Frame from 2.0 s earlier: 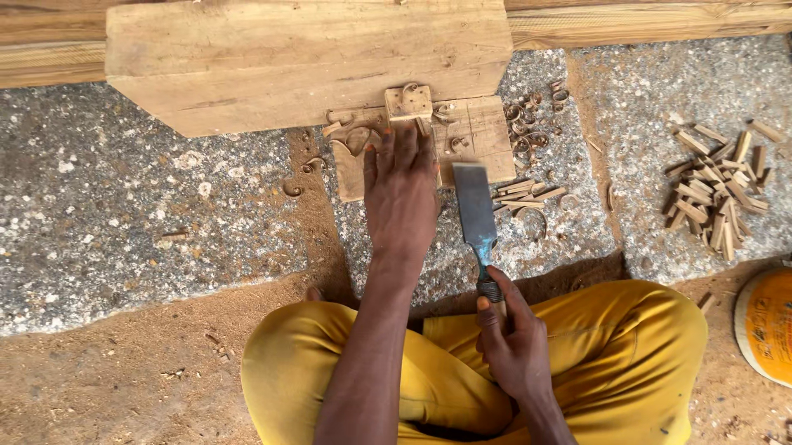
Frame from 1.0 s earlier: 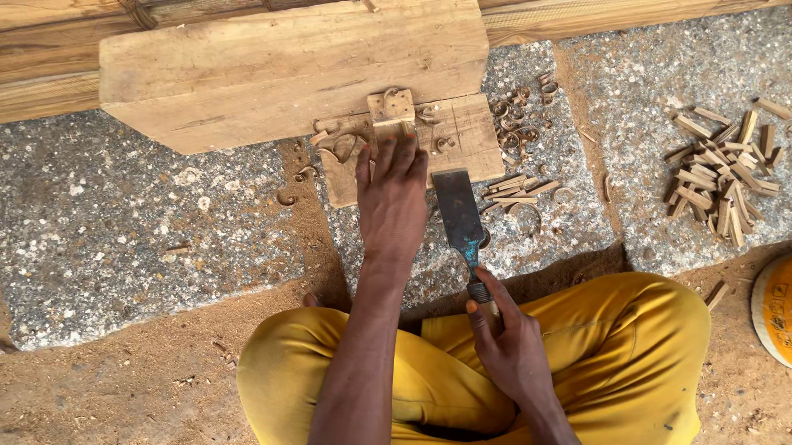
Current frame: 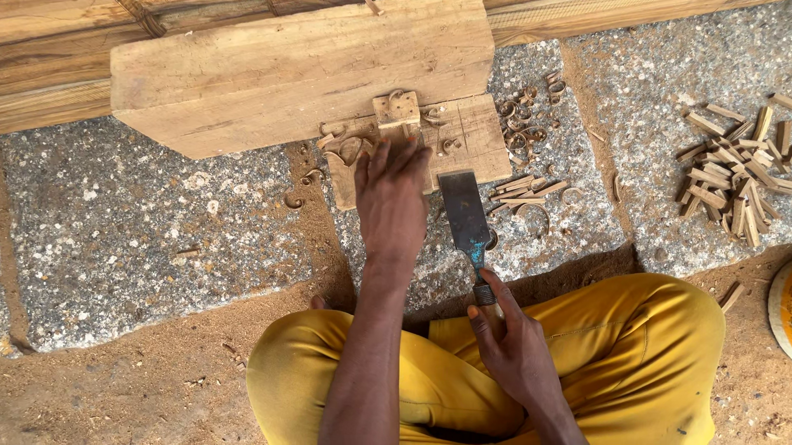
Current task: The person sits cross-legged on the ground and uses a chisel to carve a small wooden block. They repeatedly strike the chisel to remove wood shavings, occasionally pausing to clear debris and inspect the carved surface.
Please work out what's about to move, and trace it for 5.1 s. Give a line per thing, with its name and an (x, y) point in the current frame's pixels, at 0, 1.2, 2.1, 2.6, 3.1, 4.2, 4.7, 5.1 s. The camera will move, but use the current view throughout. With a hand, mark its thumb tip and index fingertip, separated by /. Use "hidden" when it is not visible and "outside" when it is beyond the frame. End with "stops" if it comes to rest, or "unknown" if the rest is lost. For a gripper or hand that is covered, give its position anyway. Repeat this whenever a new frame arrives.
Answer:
wide chisel with wooden handle: (475, 252) (475, 251) (477, 252) (477, 250) (484, 249) (450, 250) stops
left hand: (414, 182)/(424, 150) (417, 185)/(427, 146) (417, 193)/(416, 133) (413, 192)/(406, 137) (408, 188)/(412, 144) (400, 187)/(410, 149) stops
right hand: (472, 310)/(485, 269) (470, 316)/(485, 266) (476, 314)/(489, 269) (475, 314)/(489, 267) (482, 316)/(500, 277) (456, 318)/(465, 261) stops

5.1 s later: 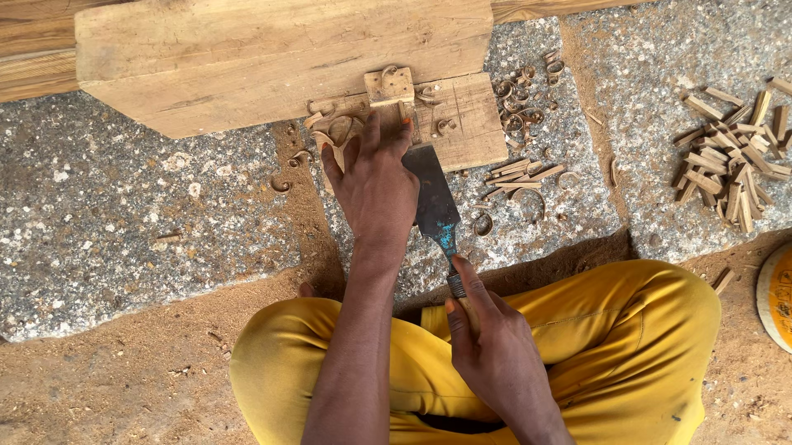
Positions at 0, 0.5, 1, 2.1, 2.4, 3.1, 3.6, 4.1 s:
wide chisel with wooden handle: (445, 237) (441, 237) (454, 233) (472, 213) (465, 226) (454, 217) (444, 208) (437, 178)
left hand: (394, 168)/(406, 130) (442, 199)/(443, 181) (460, 201)/(450, 171) (391, 145)/(406, 107) (398, 170)/(411, 125) (403, 168)/(426, 123) (429, 176)/(429, 147) (395, 163)/(400, 115)
right hand: (451, 307)/(460, 251) (450, 306)/(464, 248) (465, 313)/(472, 277) (470, 273)/(484, 236) (465, 288)/(477, 244) (459, 279)/(465, 233) (444, 262)/(452, 213) (433, 238)/(444, 189)

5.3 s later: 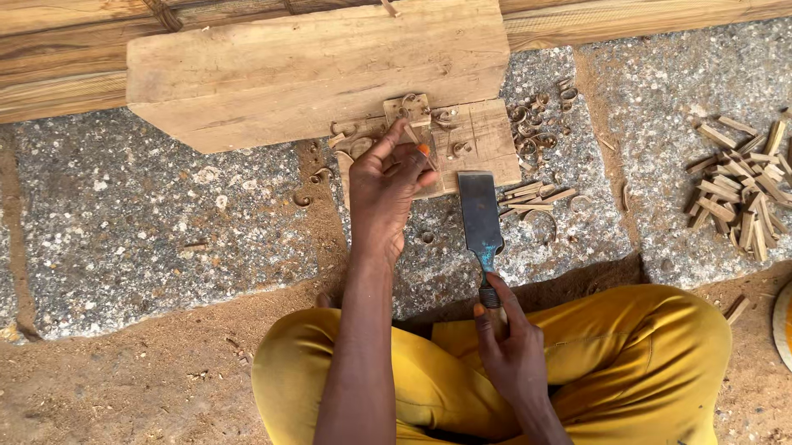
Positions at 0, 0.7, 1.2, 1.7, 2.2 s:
bunch of curled wood shavings: (351, 143) (351, 143) (366, 140) (305, 157) (321, 138)
left hand: (427, 157)/(407, 123) (430, 148)/(435, 118) (366, 189)/(384, 150) (348, 183)/(338, 134) (336, 150)/(338, 143)

